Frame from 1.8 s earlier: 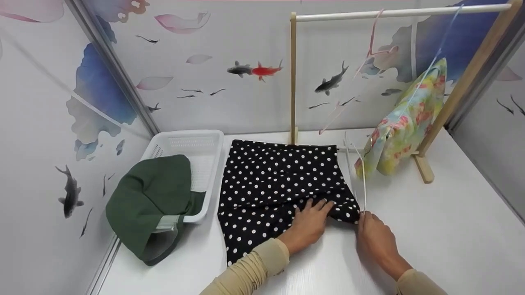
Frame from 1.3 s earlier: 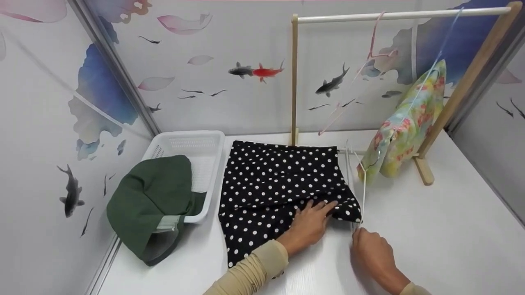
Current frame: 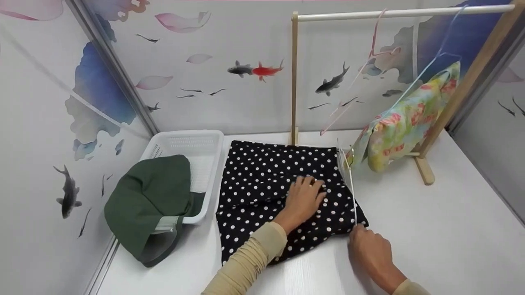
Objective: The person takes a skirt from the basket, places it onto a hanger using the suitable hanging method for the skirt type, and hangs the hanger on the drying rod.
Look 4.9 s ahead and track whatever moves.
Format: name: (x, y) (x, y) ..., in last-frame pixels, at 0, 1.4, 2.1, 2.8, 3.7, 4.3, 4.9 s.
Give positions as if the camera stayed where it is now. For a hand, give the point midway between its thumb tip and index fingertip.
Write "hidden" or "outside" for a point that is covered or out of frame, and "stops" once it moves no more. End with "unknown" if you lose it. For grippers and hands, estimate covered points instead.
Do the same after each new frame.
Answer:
black polka-dot skirt: (283, 198) (289, 198) (293, 200) (293, 202) (293, 199) stops
white wire hanger: (350, 171) (351, 173) (353, 173) (343, 173) (331, 168) (324, 174) (316, 175)
left hand: (329, 188) (325, 173) (274, 174) (267, 185) (269, 184) unknown
right hand: (360, 233) (360, 234) (359, 235) (351, 237) (343, 228) (337, 236) (326, 239)

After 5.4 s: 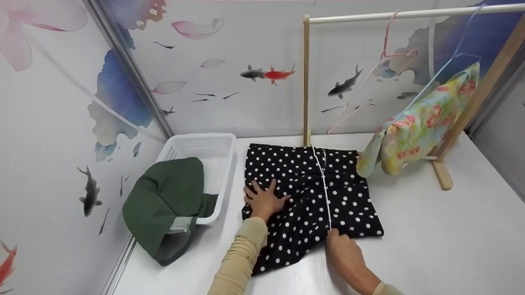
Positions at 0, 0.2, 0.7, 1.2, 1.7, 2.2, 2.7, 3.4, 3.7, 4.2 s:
white wire hanger: (323, 175) (325, 178) (315, 172) (314, 176) (312, 176) (316, 177) (311, 176) (316, 166) (322, 156) (323, 149)
right hand: (335, 237) (333, 243) (328, 233) (321, 241) (318, 241) (322, 242) (320, 241) (327, 231) (344, 223) (373, 213)

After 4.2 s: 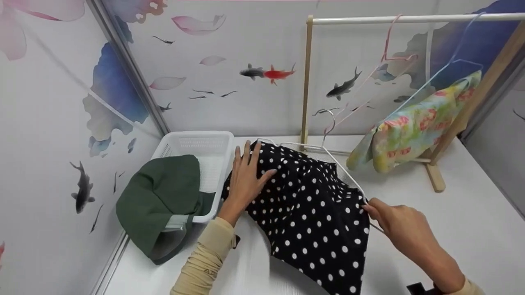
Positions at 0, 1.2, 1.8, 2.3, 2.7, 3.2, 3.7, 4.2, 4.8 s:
black polka-dot skirt: (308, 209) (323, 230) (325, 226) (326, 218) (328, 220) (332, 229) (341, 235) (352, 204) (368, 180)
white wire hanger: (323, 148) (334, 157) (342, 160) (332, 151) (333, 150) (335, 153) (331, 149) (377, 112) (447, 81)
left hand: (271, 157) (265, 171) (269, 173) (262, 172) (263, 173) (267, 172) (274, 165) (257, 153) (258, 156)
right hand: (371, 213) (393, 200) (393, 204) (408, 196) (398, 198) (394, 205) (402, 202) (429, 195) (467, 216)

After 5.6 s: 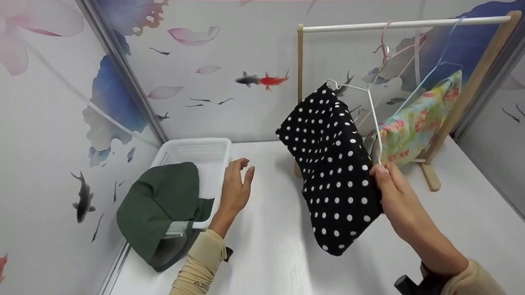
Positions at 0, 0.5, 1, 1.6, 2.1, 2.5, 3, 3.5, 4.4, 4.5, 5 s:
black polka-dot skirt: (333, 168) (340, 177) (334, 138) (333, 149) (323, 130) (333, 126) (337, 118) (343, 124) (361, 130) (361, 131) (355, 131)
white wire hanger: (369, 91) (380, 112) (367, 74) (357, 88) (354, 71) (364, 63) (375, 53) (383, 55) (389, 66) (389, 66) (385, 64)
left hand: (256, 165) (257, 167) (257, 168) (258, 169) (256, 170) (257, 171) (257, 171) (257, 174) (260, 177) stops
right hand: (378, 175) (380, 194) (367, 145) (355, 149) (349, 133) (358, 120) (363, 109) (373, 111) (383, 122) (382, 124) (377, 131)

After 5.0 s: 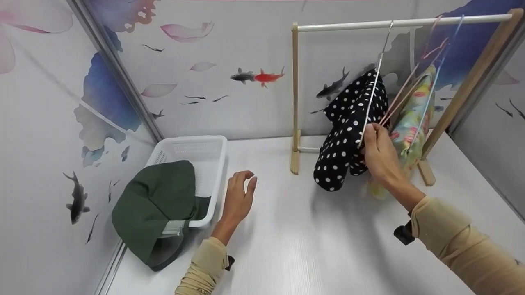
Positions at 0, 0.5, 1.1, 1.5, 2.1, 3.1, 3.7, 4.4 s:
dark green skirt: (155, 208) (155, 208) (155, 208) (155, 208) (155, 208) (164, 206) (166, 201) (172, 184)
left hand: (259, 177) (260, 180) (278, 191) (281, 202) (229, 161) (143, 190) (141, 167) (136, 134)
right hand: (374, 127) (368, 146) (355, 175) (344, 195) (339, 204) (330, 215) (333, 220) (328, 224)

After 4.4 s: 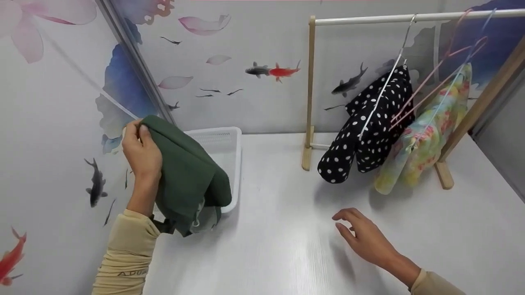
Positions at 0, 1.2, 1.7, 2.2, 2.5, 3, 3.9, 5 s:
dark green skirt: (185, 174) (281, 185) (295, 204) (293, 210) (301, 208) (335, 195) (325, 208) (318, 240)
left hand: (152, 124) (255, 129) (277, 152) (322, 206) (317, 205) (266, 191) (250, 169) (322, 186)
right hand: (337, 222) (320, 213) (337, 203) (338, 195) (350, 183) (403, 163) (419, 179) (318, 200)

